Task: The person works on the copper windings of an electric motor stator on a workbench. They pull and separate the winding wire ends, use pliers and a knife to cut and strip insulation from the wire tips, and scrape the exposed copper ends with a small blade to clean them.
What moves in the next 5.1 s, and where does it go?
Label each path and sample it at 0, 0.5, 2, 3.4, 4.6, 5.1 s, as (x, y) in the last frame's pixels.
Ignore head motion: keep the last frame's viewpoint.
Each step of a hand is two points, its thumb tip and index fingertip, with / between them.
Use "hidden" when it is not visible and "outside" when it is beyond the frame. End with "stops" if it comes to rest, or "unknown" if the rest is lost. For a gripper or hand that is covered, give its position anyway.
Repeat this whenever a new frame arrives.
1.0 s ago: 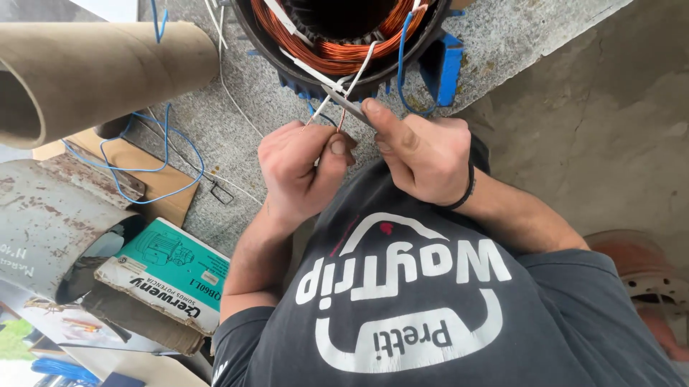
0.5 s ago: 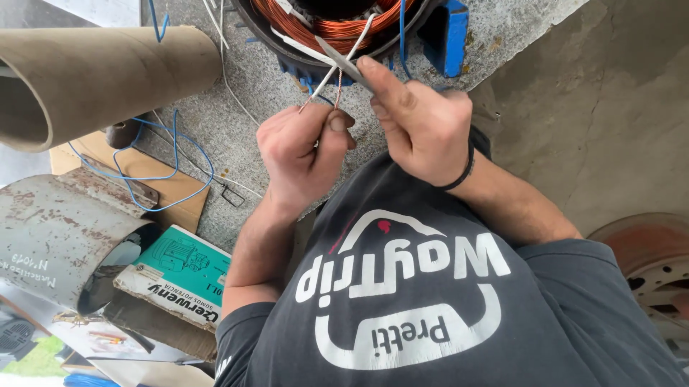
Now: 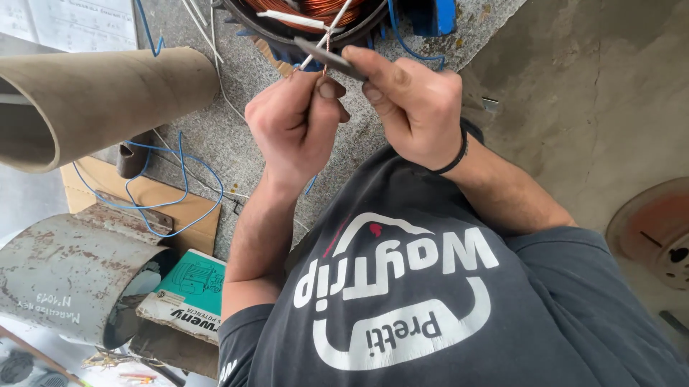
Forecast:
small metal knife: (334, 61) (341, 38) (331, 59) (350, 90) (363, 70) (350, 68)
white-sleeved twisted copper lead: (327, 56) (331, 60) (334, 70) (331, 71) (329, 78) (333, 82)
left hand: (325, 81)/(332, 93) (332, 92)/(339, 102) (338, 100)/(340, 110) (335, 105)/(335, 113) (344, 105)/(348, 115) (347, 111)/(354, 119)
right hand: (371, 80)/(356, 50) (377, 71)/(364, 40) (371, 87)/(352, 58) (377, 113)/(366, 86) (386, 104)/(383, 71) (376, 104)/(371, 66)

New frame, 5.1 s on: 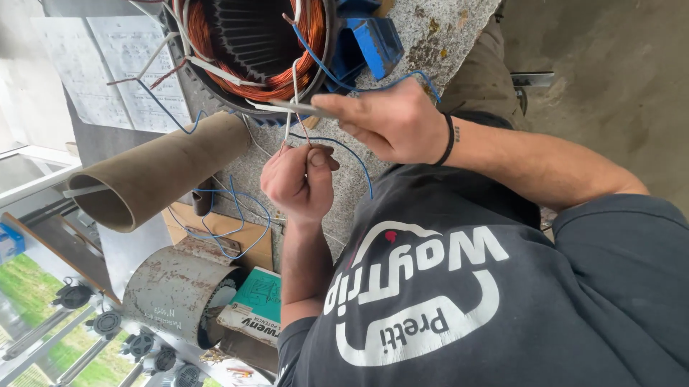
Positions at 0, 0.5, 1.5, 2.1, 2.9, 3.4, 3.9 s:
small metal knife: (307, 109) (352, 104) hidden hidden hidden (247, 24) outside
white-sleeved twisted copper lead: (301, 120) (301, 106) (263, 35) (249, 32) (226, 26) (218, 24) (218, 24)
left hand: (317, 146)/(327, 150) (286, 140)/(336, 148) (306, 51)/(350, 60) (272, 44)/(305, 48) (260, 31)/(293, 52) (284, 46)/(292, 69) (223, 105)/(178, 100)
right hand: (345, 132)/(321, 105) (385, 77)/(364, 74) (190, 118)/(179, 125) (190, 50)/(171, 54) (175, 6)/(159, 6) outside outside

